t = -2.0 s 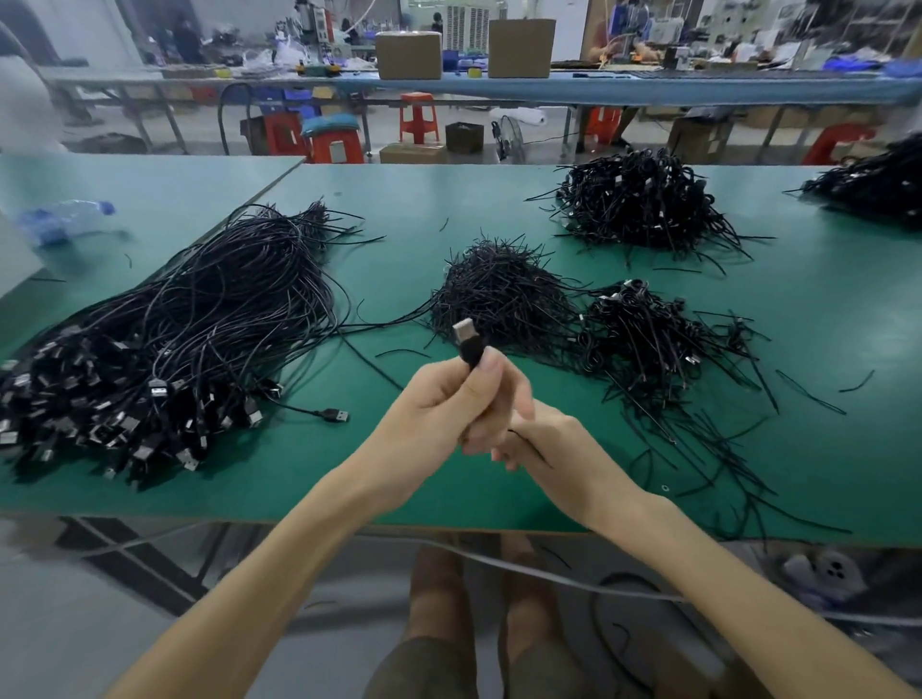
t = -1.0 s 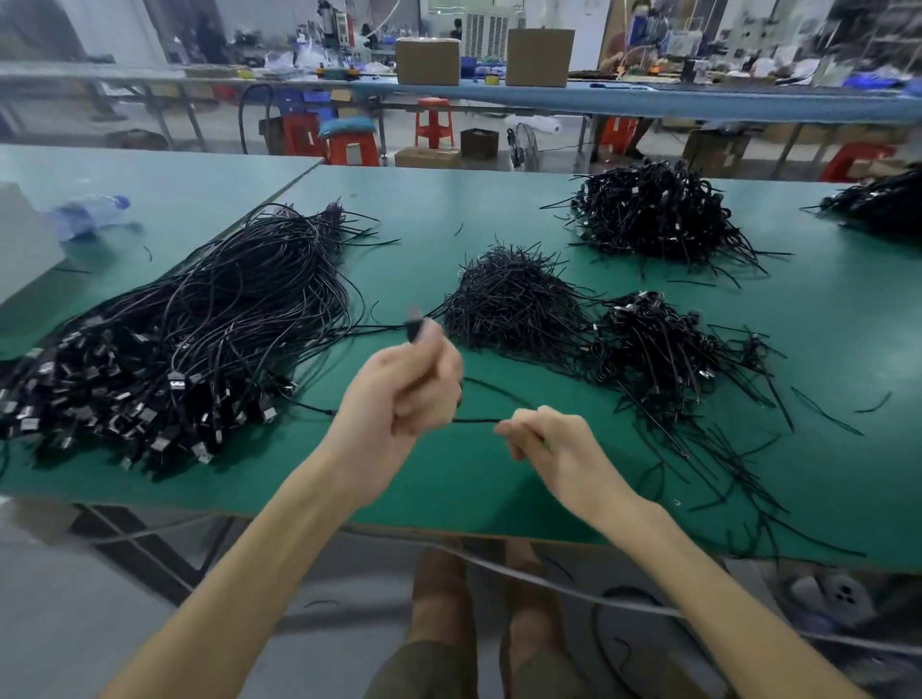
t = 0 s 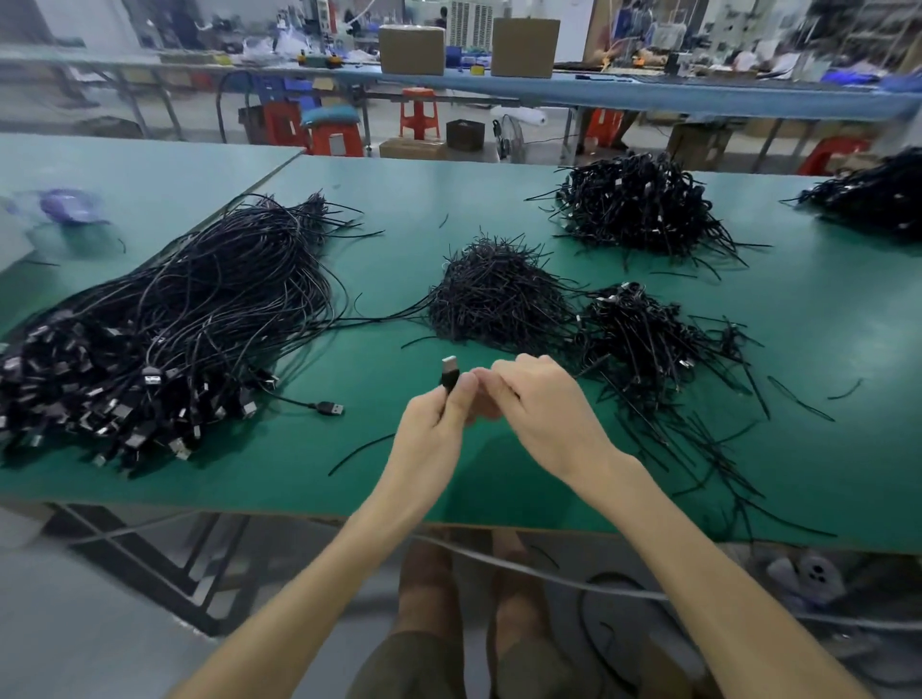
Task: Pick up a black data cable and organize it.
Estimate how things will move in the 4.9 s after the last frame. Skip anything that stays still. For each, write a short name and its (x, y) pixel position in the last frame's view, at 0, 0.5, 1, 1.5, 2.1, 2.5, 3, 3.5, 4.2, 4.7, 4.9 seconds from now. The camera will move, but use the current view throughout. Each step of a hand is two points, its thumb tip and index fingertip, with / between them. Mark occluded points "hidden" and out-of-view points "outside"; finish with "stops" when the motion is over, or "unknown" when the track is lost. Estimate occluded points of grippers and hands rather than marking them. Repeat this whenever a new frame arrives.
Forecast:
black USB data cable: (455, 385) (472, 411) (422, 384) (468, 410) (456, 405) (437, 433) (434, 454) (357, 373) (393, 378) (466, 383) (462, 383)
black twist tie: (359, 450) (359, 450) (359, 450) (359, 450) (359, 450) (359, 450) (359, 450) (359, 450) (445, 387) (458, 373) (450, 373)
left hand: (469, 376)/(503, 405) (482, 374)/(506, 412) (416, 349)/(431, 384) (466, 386)/(483, 415) (453, 402)/(472, 420) (446, 441)/(437, 428) (446, 463)/(414, 480) (350, 384)/(356, 407) (382, 383)/(384, 417) (452, 382)/(440, 418) (446, 382)/(440, 422)
right hand: (481, 364)/(499, 406) (493, 374)/(492, 425) (464, 416)/(473, 434) (465, 432)/(462, 376) (487, 432)/(463, 400) (465, 448)/(455, 445) (463, 468)/(447, 465) (403, 430)/(413, 411) (479, 399)/(475, 401) (470, 402)/(478, 400) (461, 404)/(477, 397)

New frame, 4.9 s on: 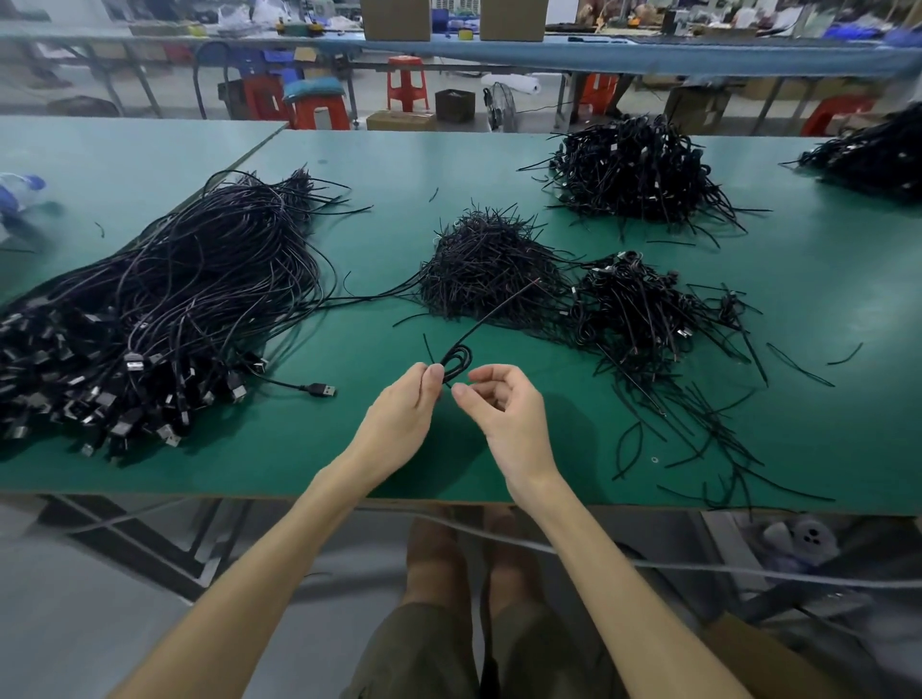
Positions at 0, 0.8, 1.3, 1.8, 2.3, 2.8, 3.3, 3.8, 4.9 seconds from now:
black USB data cable: (454, 363) (451, 391) (448, 385) (444, 385) (437, 410) (462, 391) (445, 414) (438, 406) (445, 410)
black twist tie: (431, 353) (432, 380) hidden hidden hidden hidden hidden hidden hidden
left hand: (437, 362)/(432, 404) (436, 387)/(420, 414) (431, 383)/(423, 413) (427, 372)/(421, 420) (415, 407)/(458, 382) (454, 396)/(458, 370) (427, 393)/(477, 367) (450, 388)/(406, 418) (431, 400)/(444, 400)
right hand: (454, 385)/(470, 377) (421, 416)/(425, 365) (432, 409)/(436, 393) (445, 403)/(448, 411) (453, 408)/(450, 412) (445, 407)/(453, 415) (454, 406)/(456, 412) (451, 414)/(453, 417) (442, 420)/(449, 423)

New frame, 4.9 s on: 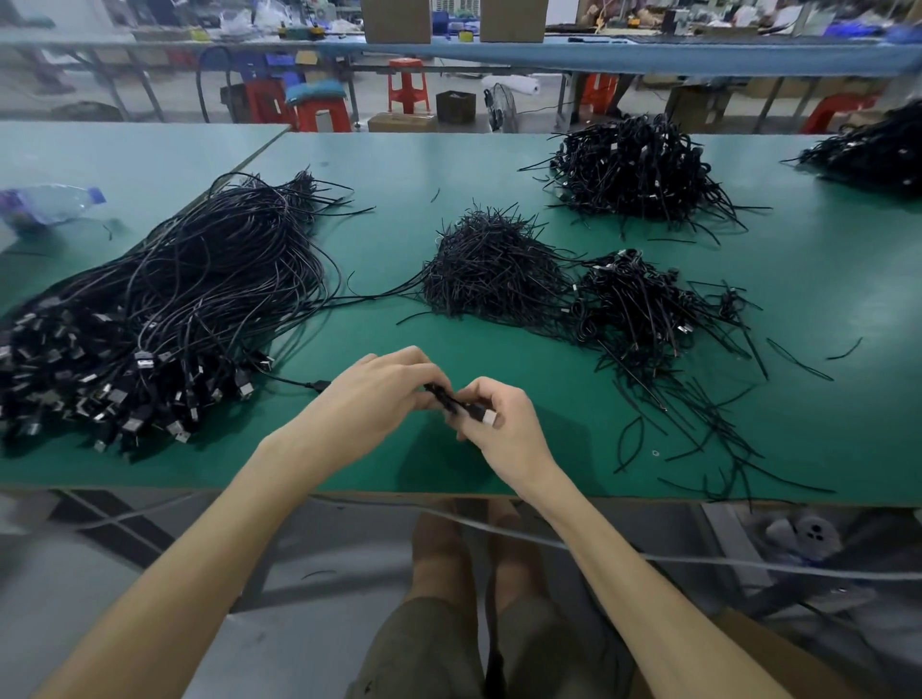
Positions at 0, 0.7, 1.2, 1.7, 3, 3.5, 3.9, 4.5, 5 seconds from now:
black USB data cable: (451, 401) (454, 395) (551, 323) (632, 283) (624, 274) stops
black USB data cable: (288, 380) (288, 380) (288, 380) (307, 388) (539, 426) (446, 415) (453, 420) (404, 407) (412, 383)
left hand: (437, 394)/(449, 394) (460, 376)/(442, 402) (383, 392)/(393, 368) (317, 401)/(310, 391) (498, 453)/(475, 500) (418, 346)/(462, 357) (455, 438)/(441, 457) (351, 322)/(360, 361) (417, 386)/(432, 408)
right hand: (448, 414)/(454, 417) (461, 396)/(465, 406) (537, 341)/(546, 306) (627, 305)/(655, 251) (486, 423)/(533, 457) (438, 422)/(454, 472) (460, 385)/(477, 422) (455, 416)/(452, 439) (439, 361)/(444, 401)

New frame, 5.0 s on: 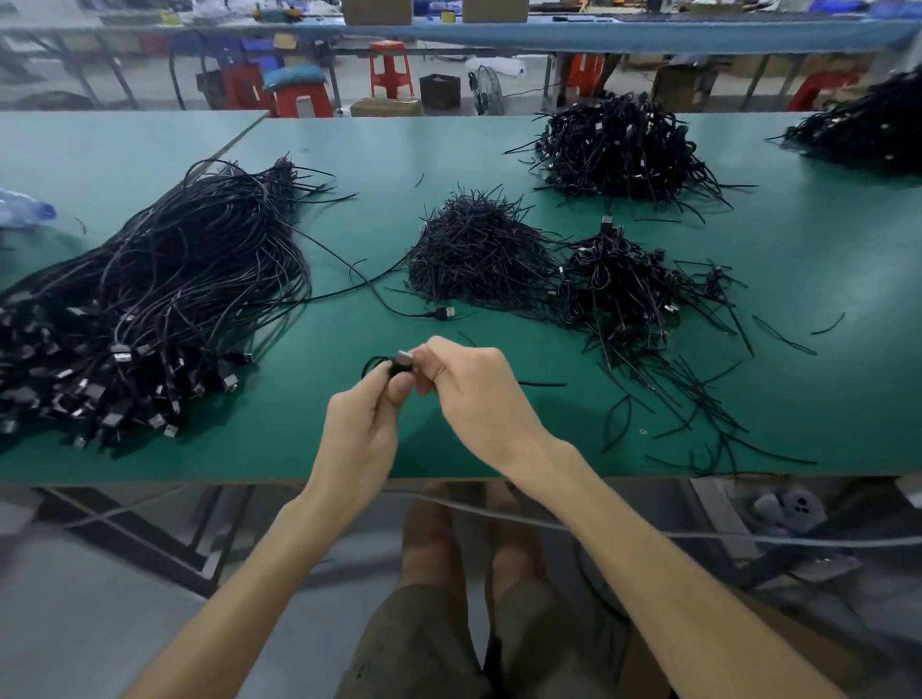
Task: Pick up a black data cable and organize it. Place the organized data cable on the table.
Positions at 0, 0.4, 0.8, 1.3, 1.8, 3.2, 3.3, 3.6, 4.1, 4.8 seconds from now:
black USB data cable: (389, 366) (375, 374) (414, 370) (423, 387) (434, 382) (390, 337) (386, 337) (397, 341) (401, 344) (426, 353)
black twist tie: (471, 343) (471, 343) (471, 343) (471, 343) (471, 343) (471, 343) (453, 339) (454, 360) (450, 362) (422, 369)
left hand: (402, 373)/(418, 394) (349, 324)/(382, 331) (369, 318)/(390, 348) (418, 364)/(441, 373) (428, 388)/(439, 387) (376, 340)/(395, 364) (375, 342)/(393, 366) (383, 345)/(400, 370) (387, 347)/(402, 376) (409, 352)/(414, 384)
right hand: (423, 346)/(430, 386) (395, 398)/(400, 431) (388, 413)/(403, 360) (419, 421)/(419, 368) (430, 415)/(432, 381) (457, 348)/(491, 344) (464, 348)/(488, 345) (483, 361)/(491, 356) (471, 356)/(485, 361) (429, 358)/(446, 361)

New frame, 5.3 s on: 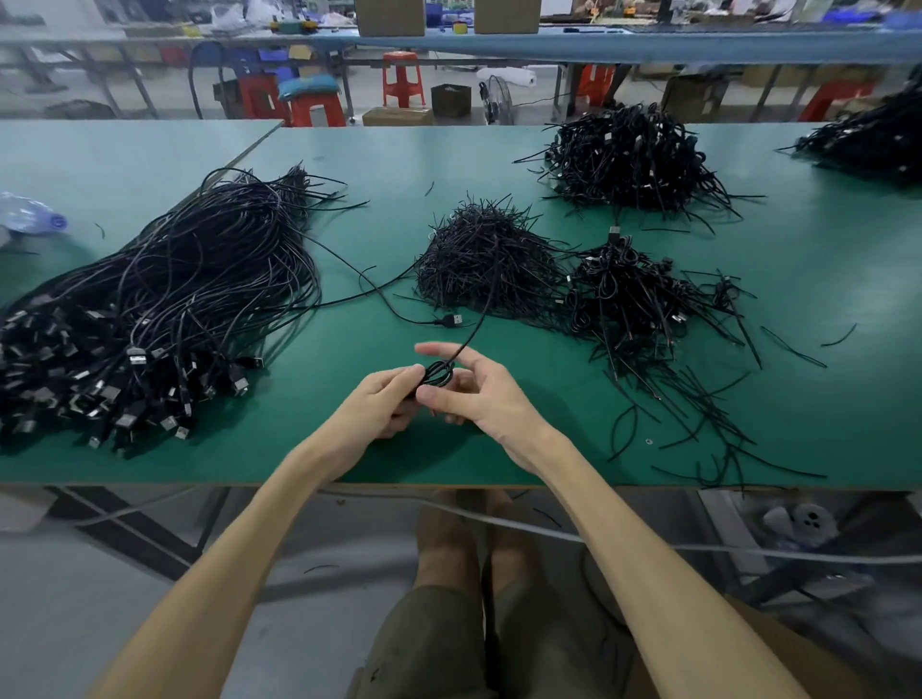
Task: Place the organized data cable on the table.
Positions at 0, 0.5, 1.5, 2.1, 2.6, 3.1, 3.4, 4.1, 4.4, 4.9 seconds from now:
black USB data cable: (436, 376) (427, 377) (434, 391) (449, 376) (440, 374) (440, 392) (455, 365) (454, 355) (522, 336) (627, 272)
left hand: (420, 365)/(417, 397) (406, 372)/(402, 404) (429, 402)/(441, 351) (430, 366)/(444, 346) (439, 364)/(433, 348) (434, 397)/(451, 371) (443, 360)/(434, 365) (454, 354)/(461, 362) (369, 353)/(377, 344) (234, 378)/(221, 355)
right hand: (415, 393)/(417, 354) (423, 394)/(424, 390) (444, 393)/(436, 388) (448, 389)/(451, 387) (446, 383)/(450, 390) (445, 391)/(447, 391) (446, 387)/(447, 390) (462, 361)/(450, 371) (525, 320)/(516, 331) (626, 279)/(644, 243)

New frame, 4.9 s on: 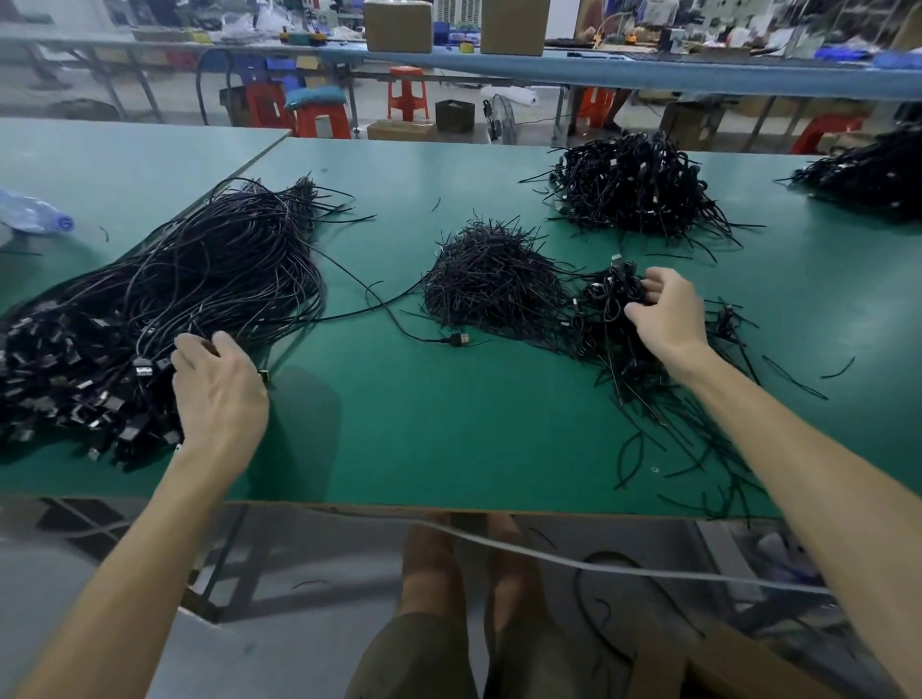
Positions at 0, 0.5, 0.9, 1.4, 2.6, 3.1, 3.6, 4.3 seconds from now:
black USB data cable: hidden (286, 355) (439, 362) (474, 386) (450, 453) (460, 438) (427, 431) (423, 432)
left hand: (240, 391)/(228, 368) (269, 364)/(268, 366) (473, 394)/(475, 398) (444, 381)/(472, 359) (402, 348)/(426, 368) (497, 479)/(485, 519) (403, 357)/(469, 354) (418, 381)/(467, 378)
right hand: (633, 306)/(651, 272) (620, 329)/(623, 290) (481, 409)/(465, 352) (472, 419)/(479, 438) (461, 464)/(474, 497) (468, 419)/(518, 451) (432, 445)/(447, 492) (439, 410)/(454, 458)

